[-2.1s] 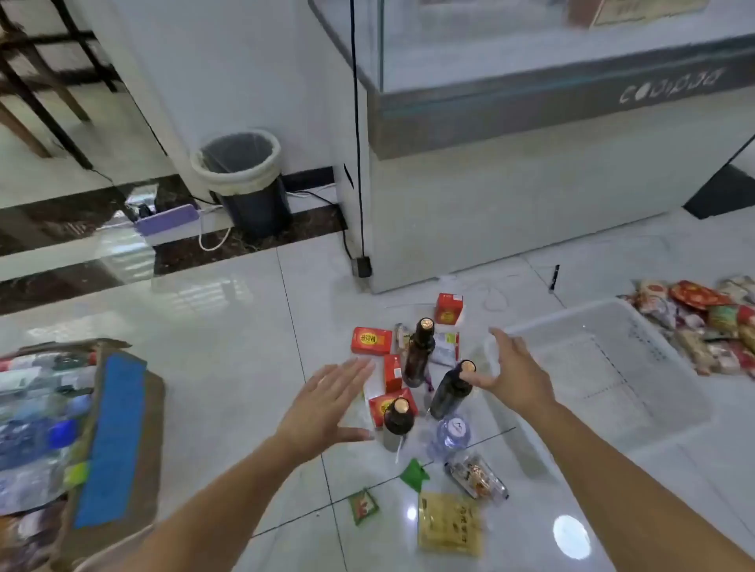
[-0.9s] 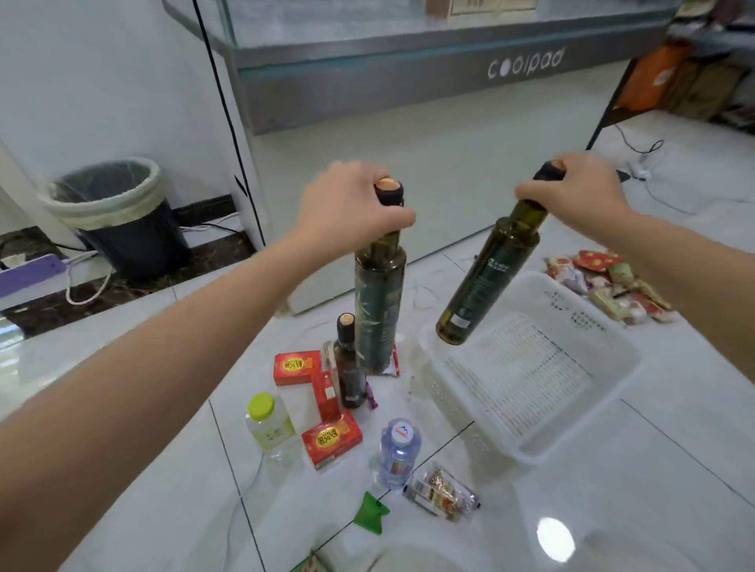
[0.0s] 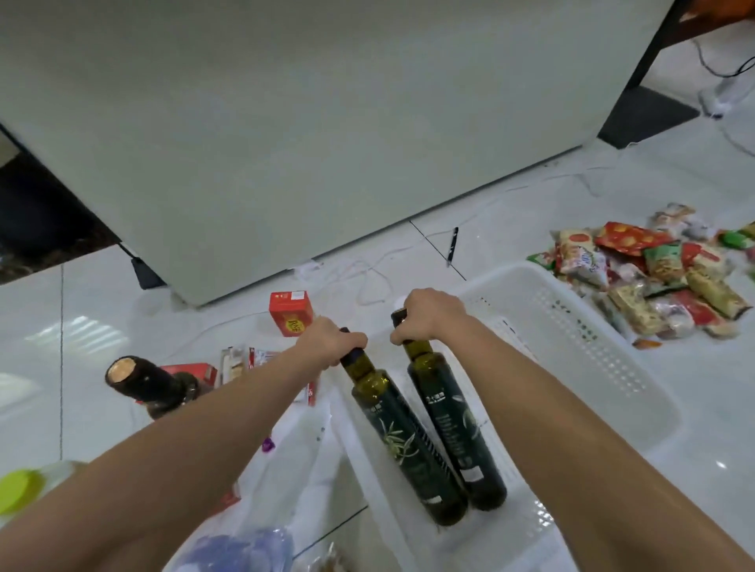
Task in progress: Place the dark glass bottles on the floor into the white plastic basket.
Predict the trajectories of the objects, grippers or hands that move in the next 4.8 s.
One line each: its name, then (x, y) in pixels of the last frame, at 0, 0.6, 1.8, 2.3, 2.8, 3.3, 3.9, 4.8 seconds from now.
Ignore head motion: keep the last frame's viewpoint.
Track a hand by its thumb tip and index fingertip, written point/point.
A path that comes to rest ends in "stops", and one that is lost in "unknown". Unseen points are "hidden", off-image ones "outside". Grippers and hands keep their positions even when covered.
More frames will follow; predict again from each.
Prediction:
dark glass olive oil bottle: (405, 439) (406, 470) stops
dark glass olive oil bottle: (454, 422) (446, 429) outside stops
dark glass olive oil bottle: (159, 387) (159, 387) (183, 420) (202, 414) (212, 408) (214, 370) (373, 266) (470, 336)
transparent water bottle: (236, 554) (236, 554) (236, 554) (236, 554) (248, 556) (380, 452) (558, 380) (525, 403)
left hand: (364, 344)/(347, 354) (332, 293)/(309, 286) (148, 425)/(109, 406) (173, 391)/(166, 368) (182, 409)/(168, 372) (120, 337)/(122, 333) (339, 178)/(341, 180) (509, 313)/(488, 283)
right hand: (393, 339)/(411, 322) (377, 328)/(410, 335) (112, 395)/(136, 357) (229, 441)/(217, 408) outside/(221, 557) (319, 505)/(346, 464) (557, 365)/(566, 383) (465, 426)/(471, 439)

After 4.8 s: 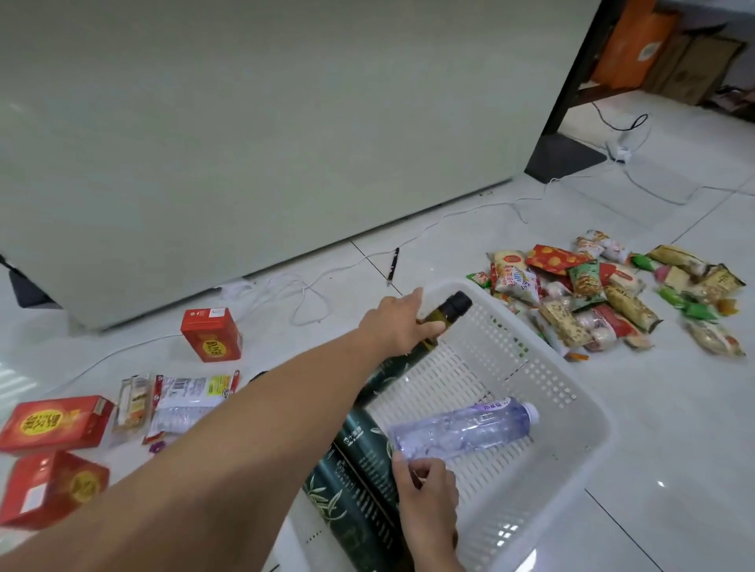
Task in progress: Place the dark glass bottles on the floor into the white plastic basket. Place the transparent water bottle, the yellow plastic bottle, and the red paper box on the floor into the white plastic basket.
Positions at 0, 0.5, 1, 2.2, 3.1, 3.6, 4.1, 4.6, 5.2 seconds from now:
dark glass olive oil bottle: (340, 513) (331, 495) (325, 478) (386, 414) stops
dark glass olive oil bottle: (372, 460) (362, 449) (366, 456) (432, 514) stops
dark glass olive oil bottle: (407, 354) (387, 376) stops
plastic bottle with yellow cap and label: outside outside outside outside outside outside hidden hidden (539, 263)
red paper box: (53, 488) (53, 488) (53, 488) (53, 488) (26, 507) (47, 488) (156, 365) outside (636, 367)
left hand: (438, 323)/(420, 295) (283, 465)/(290, 472) (369, 491)/(336, 492) (159, 338)/(153, 277) outside outside outside unknown
right hand: (397, 450)/(405, 466) (360, 478)/(394, 468) (356, 490)/(393, 492) (325, 369)/(376, 337) outside/(4, 455) outside/(44, 455) outside/(140, 291) unknown

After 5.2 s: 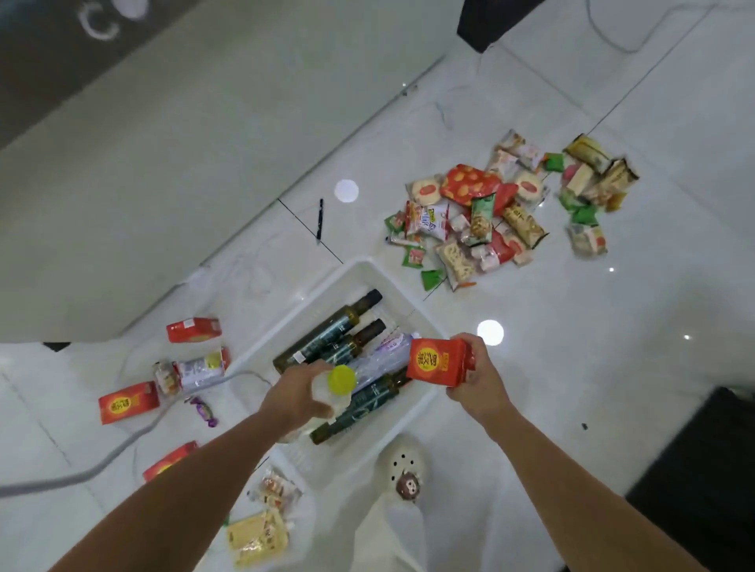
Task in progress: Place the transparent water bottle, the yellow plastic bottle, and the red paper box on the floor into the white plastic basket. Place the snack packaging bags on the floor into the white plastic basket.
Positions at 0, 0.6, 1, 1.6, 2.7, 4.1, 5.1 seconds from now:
plastic bottle with yellow cap and label: (324, 399) (349, 394) (357, 397) stops
red paper box: (440, 361) (398, 315) (389, 318) stops
yellow and brown snack bag: (612, 183) (612, 183) (612, 183) (612, 183) (612, 183) (612, 183) (516, 305)
pale yellow and brown snack bag: (587, 153) (587, 153) (587, 153) (587, 153) (587, 153) (587, 153) (475, 189)
left hand: (334, 417)/(336, 373) (366, 389)/(370, 360) (358, 346)/(358, 316) (418, 260)/(365, 200) unknown
right hand: (453, 398)/(450, 346) (390, 342)/(412, 313) (374, 346)/(407, 321) (485, 268)/(493, 264) unknown

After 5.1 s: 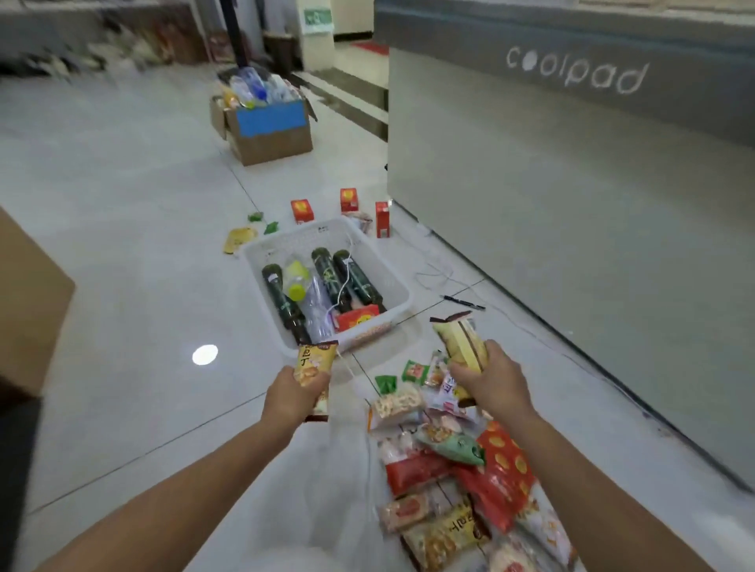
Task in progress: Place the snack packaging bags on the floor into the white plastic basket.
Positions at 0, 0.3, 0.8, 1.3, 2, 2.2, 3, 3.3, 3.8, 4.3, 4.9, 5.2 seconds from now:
yellow and brown snack bag: (315, 375) (298, 309) (349, 284) (344, 303) stops
pale yellow and brown snack bag: (461, 350) (394, 335) (368, 302) (380, 307) stops
white and orange snack packet: outside outside outside outside outside outside (587, 499) (433, 315) (347, 274) (347, 286) (347, 299) (347, 299)
round rice cracker packet: outside outside outside outside outside outside outside (532, 429) (384, 298) (379, 303) stops
left hand: (325, 369)/(310, 379) (307, 307)/(291, 312) (346, 271)/(329, 283) (513, 393)/(508, 348) outside outside (586, 527)/(562, 486) (445, 330)/(433, 338) (356, 274)/(351, 289) (378, 284)/(368, 265) (459, 492)/(479, 435) (433, 457)/(439, 423)
right hand: (445, 362)/(472, 363) (377, 336)/(394, 342) (369, 298)/(393, 293) (628, 473)/(657, 484) outside outside outside (528, 430)/(561, 434) (380, 293)/(403, 292) (492, 364)/(510, 367) outside outside

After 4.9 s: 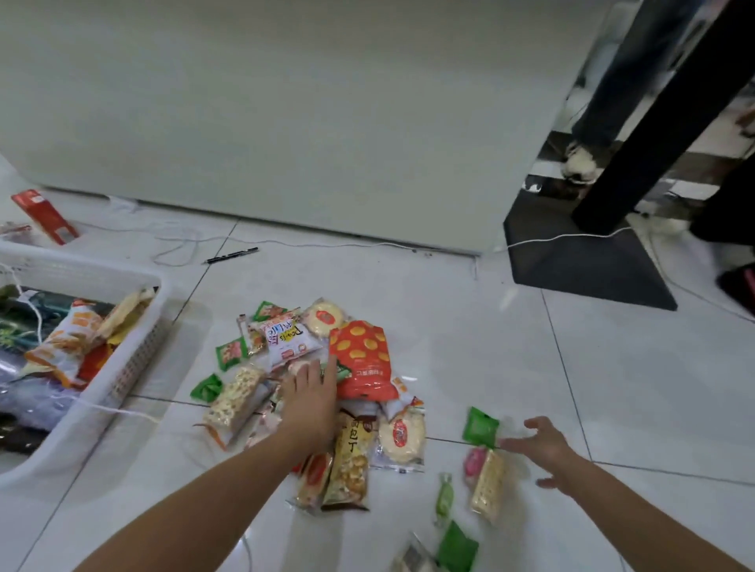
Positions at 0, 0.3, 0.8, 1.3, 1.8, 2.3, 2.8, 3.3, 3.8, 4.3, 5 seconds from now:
light green snack bag: (339, 373) (315, 380) (239, 328) outside hidden hidden hidden hidden hidden outside (0, 306)
rectangular pale cracker packet: (488, 484) (491, 477) (481, 393) (198, 208) hidden hidden hidden hidden hidden outside outside
left hand: (348, 409)/(330, 351) (307, 406)/(290, 373) (247, 355)/(216, 349) outside unknown
right hand: (496, 447)/(523, 432) (457, 476)/(506, 492) (441, 390)/(486, 408) (185, 209)/(209, 224) unknown

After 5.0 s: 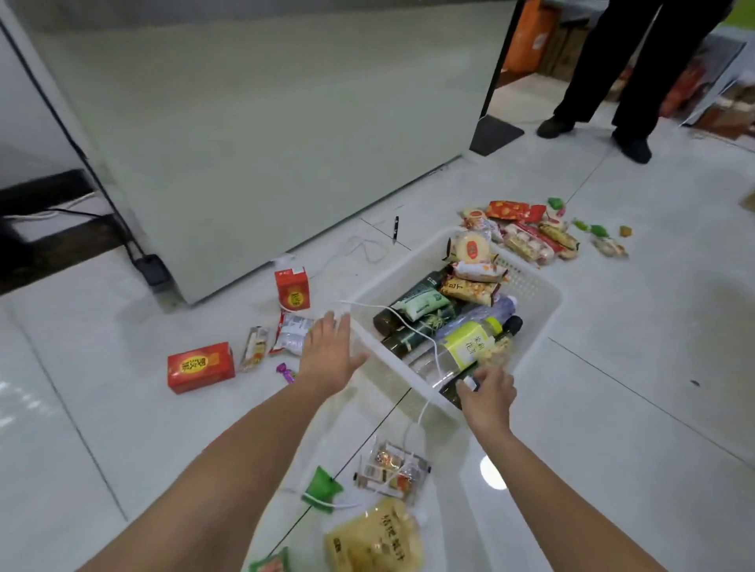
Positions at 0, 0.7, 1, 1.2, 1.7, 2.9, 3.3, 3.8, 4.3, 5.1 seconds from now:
red paper box: (260, 441) (271, 434) (270, 440) (272, 445) (325, 352) (429, 337) (429, 337) (429, 337) (429, 337) hidden
clear wrapped snack packet: (393, 471) (386, 468) (387, 468) (390, 467) (552, 442) (469, 360) (469, 360) (469, 360) (469, 360) hidden
left hand: (368, 345)/(346, 309) (262, 461)/(253, 417) (267, 467)/(252, 424) (276, 469)/(256, 425) (331, 372)/(303, 344) (392, 302)/(379, 254) (575, 18)/outside unknown
right hand: (461, 383)/(470, 376) (393, 484)/(405, 445) (393, 489)/(411, 462) (391, 492)/(409, 475) (531, 466)/(548, 478) (472, 315)/(497, 286) (681, 65)/(672, 61) unknown

